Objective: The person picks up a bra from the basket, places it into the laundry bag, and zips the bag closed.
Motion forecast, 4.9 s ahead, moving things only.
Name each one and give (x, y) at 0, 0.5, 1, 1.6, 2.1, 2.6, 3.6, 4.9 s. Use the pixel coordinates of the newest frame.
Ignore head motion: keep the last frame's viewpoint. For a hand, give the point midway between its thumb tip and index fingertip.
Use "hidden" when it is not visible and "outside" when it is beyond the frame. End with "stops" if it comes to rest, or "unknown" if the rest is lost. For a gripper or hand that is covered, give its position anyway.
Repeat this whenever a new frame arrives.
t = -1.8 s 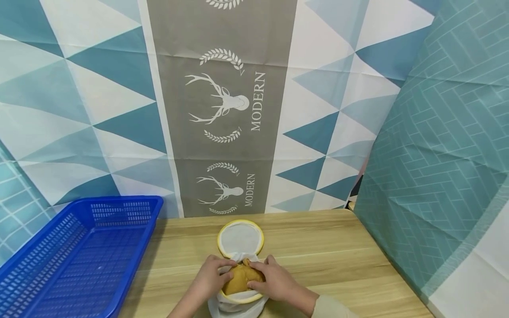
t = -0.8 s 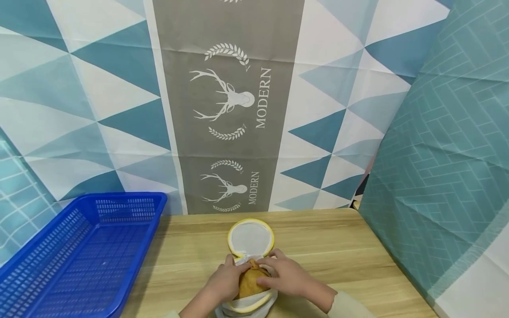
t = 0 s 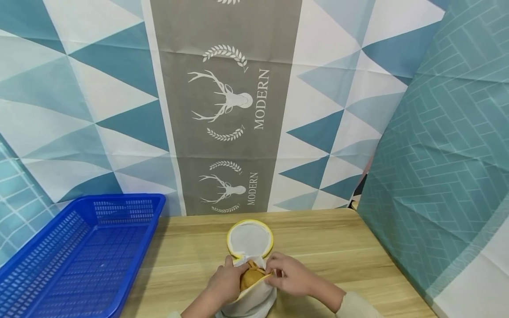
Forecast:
white mesh laundry bag with yellow trim: (249, 290) (251, 284) (249, 280) (249, 276) (248, 274) (247, 273) stops
left hand: (240, 278) (239, 277) (242, 266) (230, 274) (220, 261) (214, 245) (217, 242) (223, 238)
right hand: (260, 285) (261, 267) (258, 260) (262, 259) (265, 258) (271, 247) (271, 244) (268, 244)

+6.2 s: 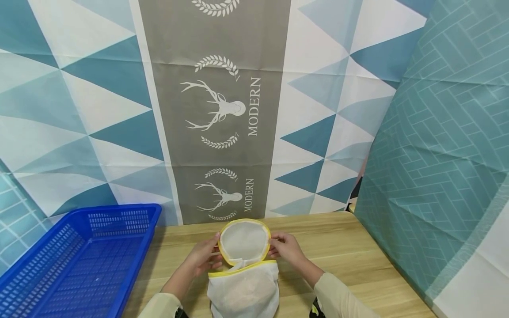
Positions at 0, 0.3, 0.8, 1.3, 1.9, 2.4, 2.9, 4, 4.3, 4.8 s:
white mesh laundry bag with yellow trim: (243, 277) (243, 278) (243, 280) (244, 282) (245, 284) (246, 290) (245, 291) (245, 286) stops
left hand: (215, 241) (213, 241) (210, 243) (210, 247) (214, 254) (215, 262) (215, 262) (216, 260) (215, 261) (225, 253)
right hand: (264, 243) (263, 244) (262, 246) (264, 250) (268, 256) (269, 262) (261, 262) (246, 261) stops

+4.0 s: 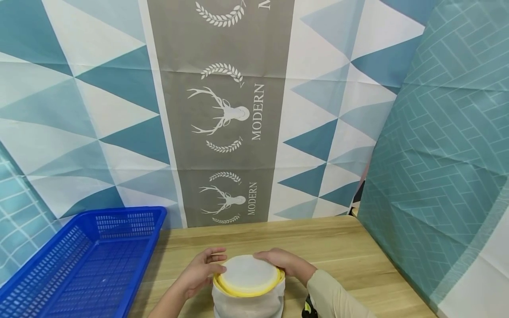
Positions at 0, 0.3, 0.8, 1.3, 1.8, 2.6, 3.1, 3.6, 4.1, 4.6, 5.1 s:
left hand: (220, 262) (219, 263) (229, 254) (235, 259) (244, 260) (239, 251) (234, 249) (236, 257) (238, 258) (236, 256) (234, 254)

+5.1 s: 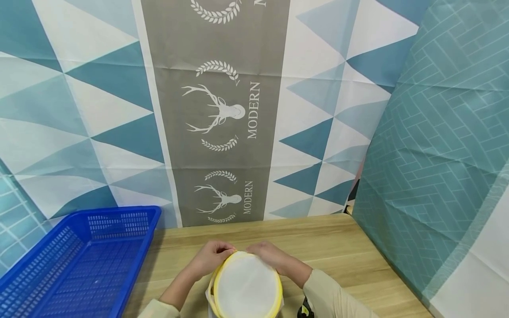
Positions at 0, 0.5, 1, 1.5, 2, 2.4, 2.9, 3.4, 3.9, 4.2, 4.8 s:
right hand: (239, 258) (233, 256) (233, 256) (235, 257) (234, 256) (235, 253) (235, 250) stops

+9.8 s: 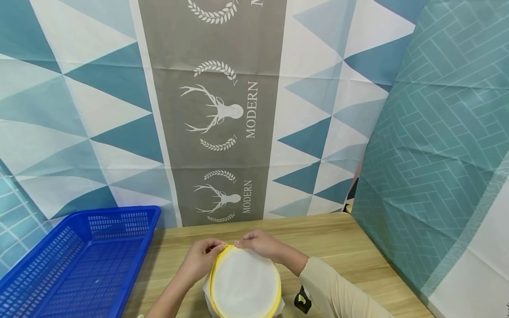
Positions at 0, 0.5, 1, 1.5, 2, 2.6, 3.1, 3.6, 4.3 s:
right hand: (230, 250) (230, 249) (230, 249) (230, 247) (238, 248) (241, 248) (235, 250) stops

